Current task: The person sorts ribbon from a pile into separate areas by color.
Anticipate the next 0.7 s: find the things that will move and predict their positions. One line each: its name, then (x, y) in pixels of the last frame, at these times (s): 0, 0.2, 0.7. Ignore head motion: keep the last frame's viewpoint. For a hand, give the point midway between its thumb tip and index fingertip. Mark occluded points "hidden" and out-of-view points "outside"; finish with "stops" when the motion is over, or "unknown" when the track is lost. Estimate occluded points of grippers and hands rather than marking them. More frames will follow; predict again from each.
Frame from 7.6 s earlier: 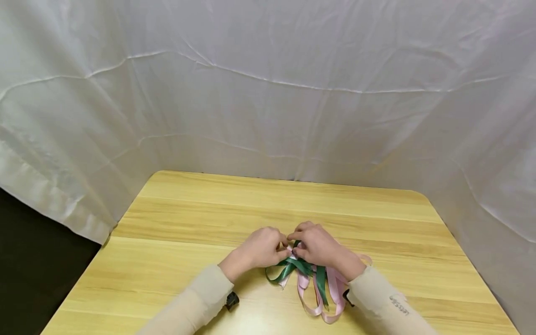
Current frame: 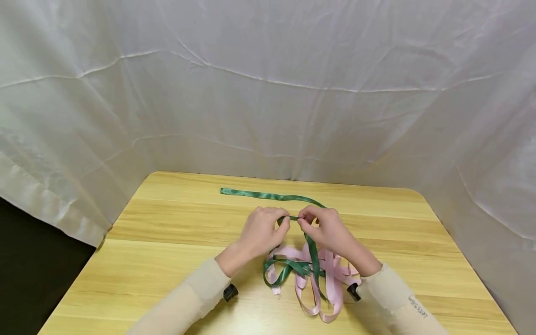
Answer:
green satin ribbon: (296, 219) (293, 215) (282, 209)
left hand: (291, 219) (282, 214) (261, 207)
right hand: (300, 221) (304, 218) (313, 214)

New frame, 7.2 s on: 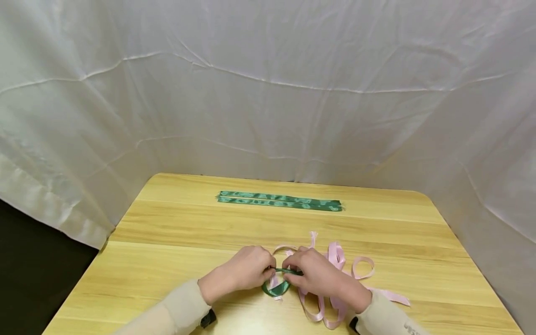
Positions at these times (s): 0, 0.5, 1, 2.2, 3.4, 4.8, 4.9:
green satin ribbon: (281, 271) (280, 258) (276, 238) (280, 224) (280, 212) stops
left hand: (273, 273) (274, 260) (261, 241) (236, 225) (227, 212) (226, 208) (226, 207)
right hand: (284, 273) (286, 256) (305, 241) (330, 228) (335, 219) (335, 214) (335, 214)

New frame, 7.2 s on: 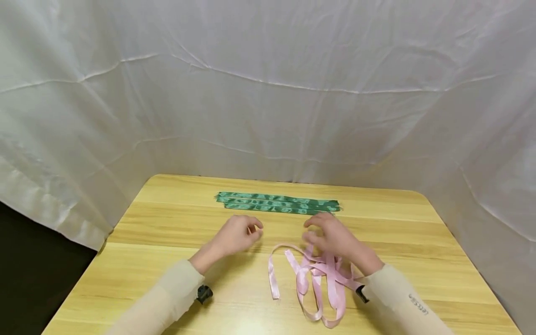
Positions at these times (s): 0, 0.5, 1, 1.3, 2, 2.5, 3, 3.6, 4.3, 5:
pink satin ribbon: (301, 252) (289, 248) (290, 262) (294, 267) (288, 246) (283, 239) (283, 235) (276, 237) (277, 243) (277, 244)
left hand: (263, 230) (279, 250) (274, 262) (268, 265) (246, 246) (229, 239) (215, 235) (195, 236) stops
right hand: (305, 231) (293, 254) (304, 267) (310, 275) (322, 251) (337, 241) (351, 238) (363, 245) (363, 250) (362, 251)

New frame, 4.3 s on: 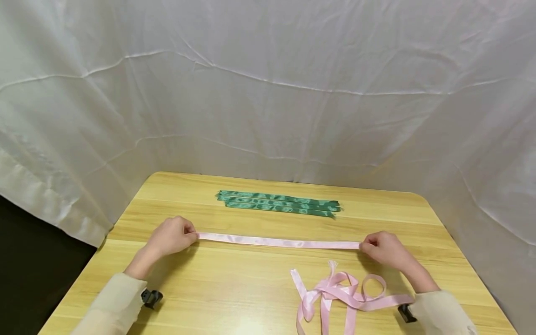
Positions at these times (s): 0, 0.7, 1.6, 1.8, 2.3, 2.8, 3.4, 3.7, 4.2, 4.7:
pink satin ribbon: (306, 310) (306, 310) (306, 310) (306, 310) (306, 310) (306, 310) (307, 307) (308, 309) (308, 297) (305, 266)
left hand: (198, 239) (196, 238) (190, 234) (195, 226) (236, 230) (280, 259) (299, 284) (300, 292) (303, 287) (281, 264)
right hand: (363, 250) (362, 252) (364, 252) (362, 244) (340, 242) (316, 276) (312, 294) (310, 296) (306, 284) (313, 269)

